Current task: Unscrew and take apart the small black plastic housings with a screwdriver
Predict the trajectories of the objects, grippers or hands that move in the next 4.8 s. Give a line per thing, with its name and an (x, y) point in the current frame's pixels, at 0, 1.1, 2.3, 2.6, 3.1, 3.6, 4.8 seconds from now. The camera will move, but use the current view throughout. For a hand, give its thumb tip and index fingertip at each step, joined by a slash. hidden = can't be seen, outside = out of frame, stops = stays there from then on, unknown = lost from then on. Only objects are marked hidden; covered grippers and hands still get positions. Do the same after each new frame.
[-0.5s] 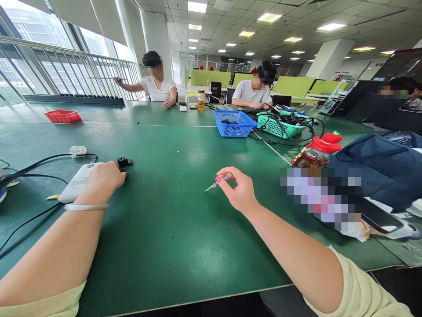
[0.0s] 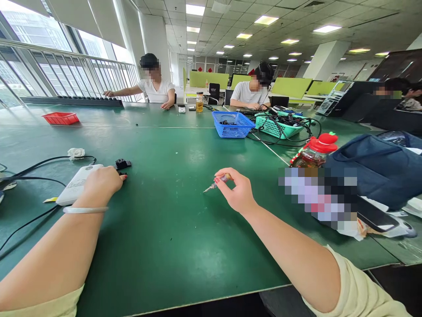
clear-handled screwdriver: (217, 183) (217, 184) (204, 219) (203, 218) (206, 219) (203, 217) (217, 192)
small black plastic housing: (123, 174) (195, 190) (196, 190) (196, 191) (196, 191) (195, 191) (193, 192)
left hand: (125, 175)/(113, 177) (197, 195)/(199, 184) (194, 195)/(199, 185) (194, 195)/(199, 183) (195, 195)/(200, 184) stops
right hand: (216, 178)/(215, 179) (217, 182)/(217, 178) (189, 226)/(203, 228) (189, 226)/(203, 228) (190, 224)/(203, 227) (189, 224)/(202, 225) (217, 182)/(214, 201)

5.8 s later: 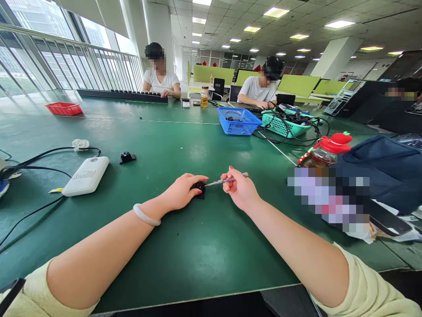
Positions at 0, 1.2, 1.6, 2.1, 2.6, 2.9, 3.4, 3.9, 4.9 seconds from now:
right hand: (228, 164)/(230, 177) (230, 164)/(229, 180) (229, 165)/(230, 176) (231, 167)/(232, 179) (226, 168)/(227, 182) (227, 166)/(229, 177) (231, 164)/(231, 178) (227, 167)/(229, 181) (222, 173)/(222, 185)

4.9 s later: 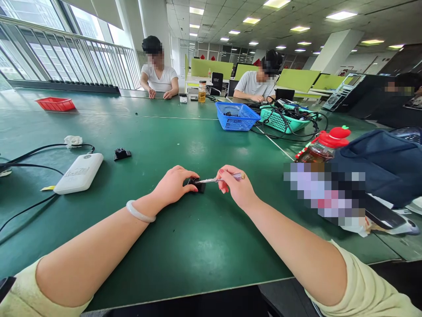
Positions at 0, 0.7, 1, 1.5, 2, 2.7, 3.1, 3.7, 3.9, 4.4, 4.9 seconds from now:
clear-handled screwdriver: (221, 179) (209, 211) (213, 206) (218, 199) (216, 204) (214, 206) (214, 208) (215, 203) (217, 203) (218, 199) (219, 184)
right hand: (217, 170)/(218, 181) (200, 209)/(206, 212) (204, 205)/(209, 208) (210, 199)/(213, 204) (207, 205)/(213, 209) (206, 204)/(213, 210) (204, 206)/(212, 210) (208, 202)/(212, 208) (210, 201)/(213, 208) (210, 200)/(213, 206) (216, 185)/(214, 189)

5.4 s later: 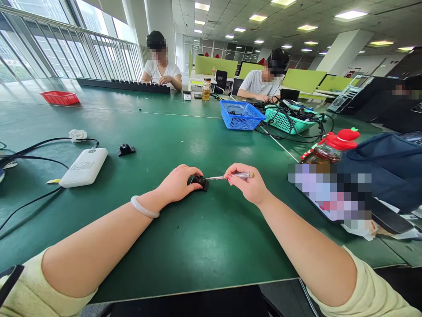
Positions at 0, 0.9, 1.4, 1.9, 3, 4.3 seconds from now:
left hand: (202, 185)/(202, 178) (201, 185)/(202, 178) (200, 184)/(204, 177) (200, 184)/(204, 176) (200, 187)/(204, 174) (194, 173)/(199, 163)
right hand: (227, 175)/(227, 181) (230, 169)/(230, 172) (224, 173)/(227, 174) (226, 168)/(229, 171) (227, 166)/(225, 167) (229, 168)/(231, 161)

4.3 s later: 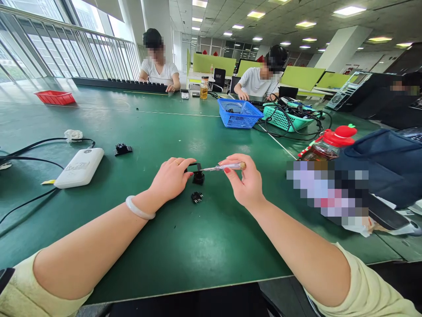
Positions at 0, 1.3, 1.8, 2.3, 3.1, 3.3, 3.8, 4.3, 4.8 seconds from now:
small black plastic housing: (197, 175) (172, 163) (125, 156) (126, 153) (126, 155) (127, 155) (122, 157) (118, 159) (121, 157)
left hand: (191, 172)/(195, 162) (176, 164)/(174, 162) (137, 159)/(123, 152) (124, 145)/(124, 144) (124, 145)/(119, 148) (125, 146)/(121, 149) (125, 150)/(114, 149) (115, 163)/(108, 162) (125, 153)/(117, 150)

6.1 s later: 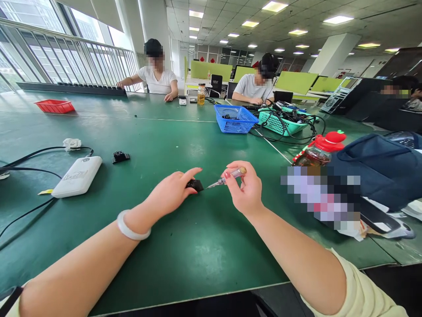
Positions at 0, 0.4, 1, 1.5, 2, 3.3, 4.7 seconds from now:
clear-handled screwdriver: (228, 178) (219, 189) (207, 205) (196, 224) (221, 192) (222, 178) (219, 180)
left hand: (194, 188)/(199, 170) (197, 195)/(198, 179) (196, 194)/(199, 187) stops
right hand: (227, 174)/(227, 169) (217, 188)/(217, 186) (201, 208)/(205, 213) (193, 225)/(195, 234) (215, 190)/(219, 197) (229, 175)/(235, 173) (222, 171)/(227, 171)

